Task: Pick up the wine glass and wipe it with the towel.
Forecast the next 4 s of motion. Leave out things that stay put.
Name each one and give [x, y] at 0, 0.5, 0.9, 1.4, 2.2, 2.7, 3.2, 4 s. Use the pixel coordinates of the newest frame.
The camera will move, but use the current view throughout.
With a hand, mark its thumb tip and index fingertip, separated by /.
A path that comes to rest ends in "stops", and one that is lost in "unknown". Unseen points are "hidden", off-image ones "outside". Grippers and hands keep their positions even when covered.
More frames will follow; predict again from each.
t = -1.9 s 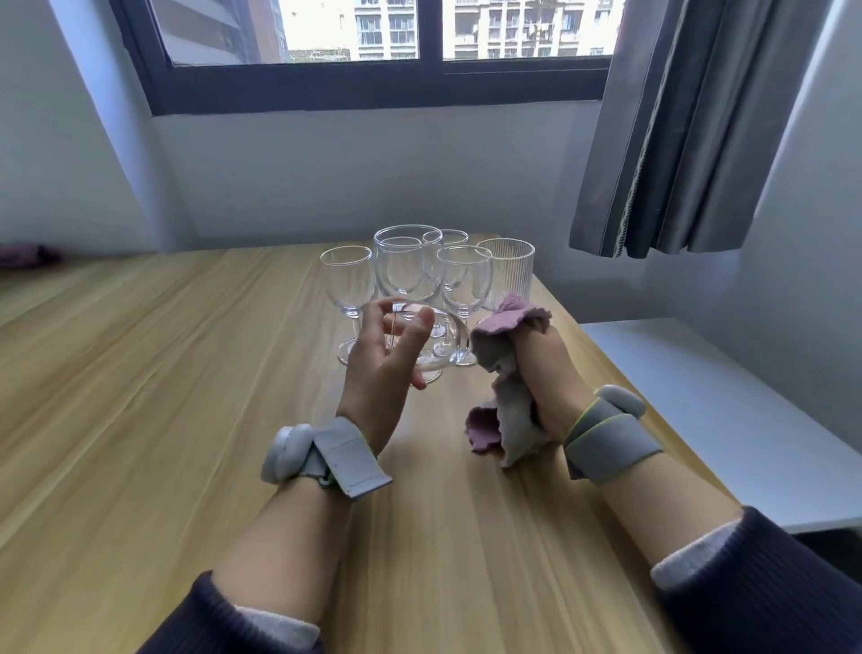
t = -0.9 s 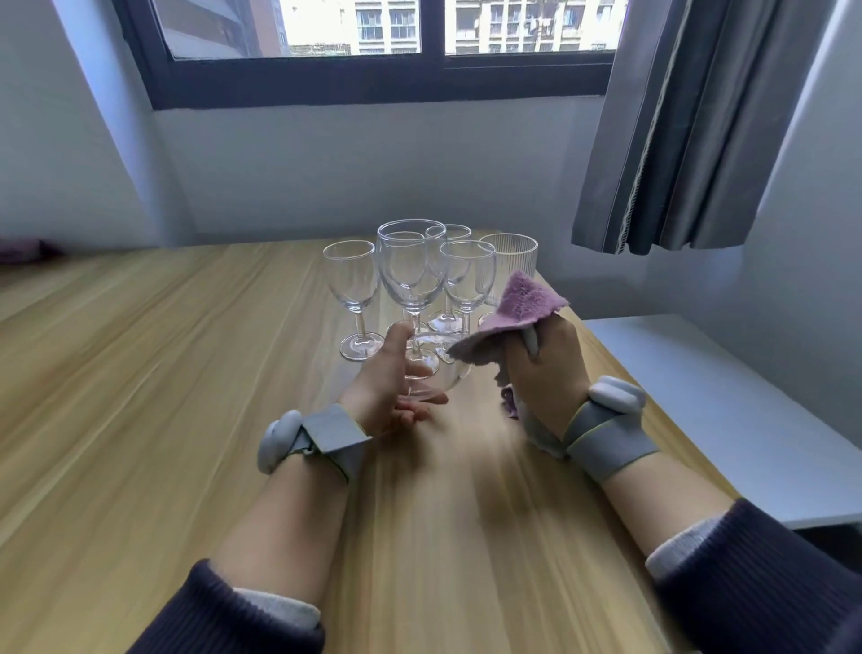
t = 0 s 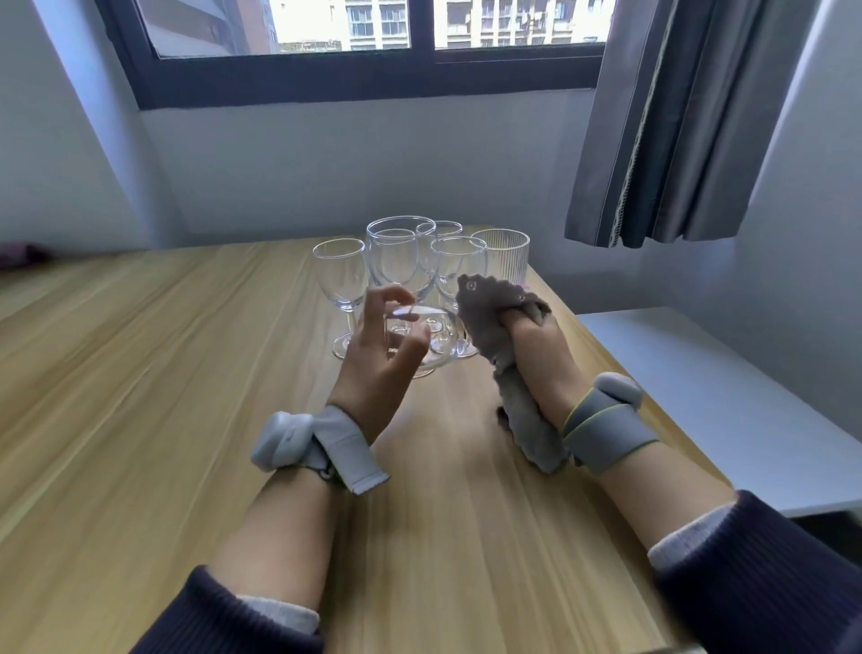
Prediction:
small clear wine glass: [419, 336] [412, 349] [420, 338] [410, 350] [410, 324] [388, 315] [336, 332] [291, 327]
pink and grey towel: [509, 361] [508, 333] [510, 370] [503, 338] [496, 359] [475, 371] [471, 394] [471, 393]
left hand: [427, 325]/[417, 297] [387, 296]/[411, 339] [424, 317]/[415, 301] [403, 302]/[418, 349] [434, 307]/[400, 288] [387, 272]/[387, 281] [337, 271]/[334, 273] [323, 372]/[289, 357]
right hand: [498, 309]/[494, 318] [485, 325]/[481, 343] [490, 343]/[487, 356] [500, 326]/[489, 345] [495, 316]/[492, 342] [460, 330]/[460, 351] [454, 347]/[453, 370] [452, 352]/[453, 367]

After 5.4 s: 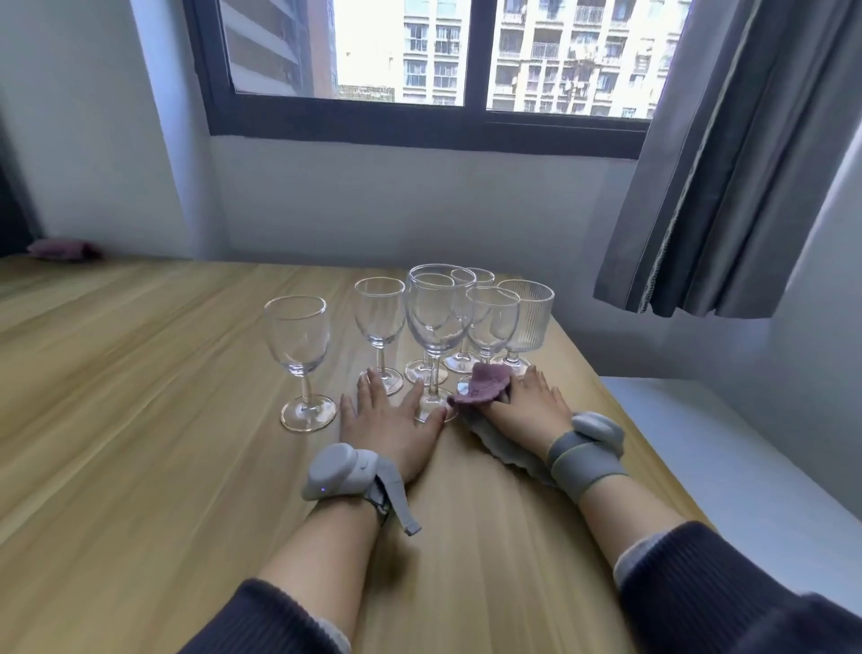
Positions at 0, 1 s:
pink and grey towel: [492, 411] [529, 420]
left hand: [440, 405]/[418, 373] [465, 373]/[443, 356]
right hand: [477, 393]/[503, 365] [528, 390]/[514, 396]

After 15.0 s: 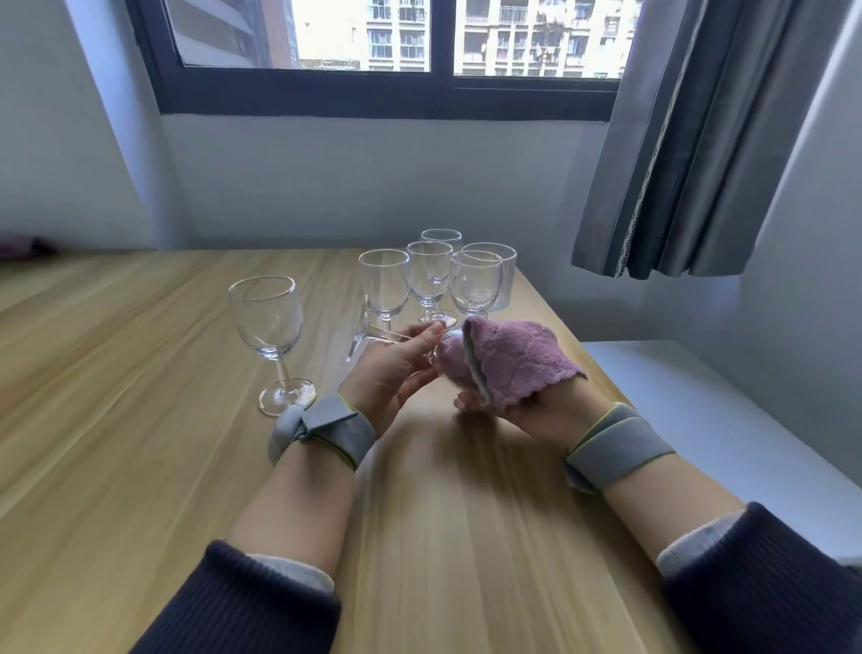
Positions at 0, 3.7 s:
pink and grey towel: [505, 361] [516, 344]
left hand: [443, 330]/[450, 326] [455, 330]/[465, 313]
right hand: [458, 370]/[466, 361] [499, 350]/[487, 349]

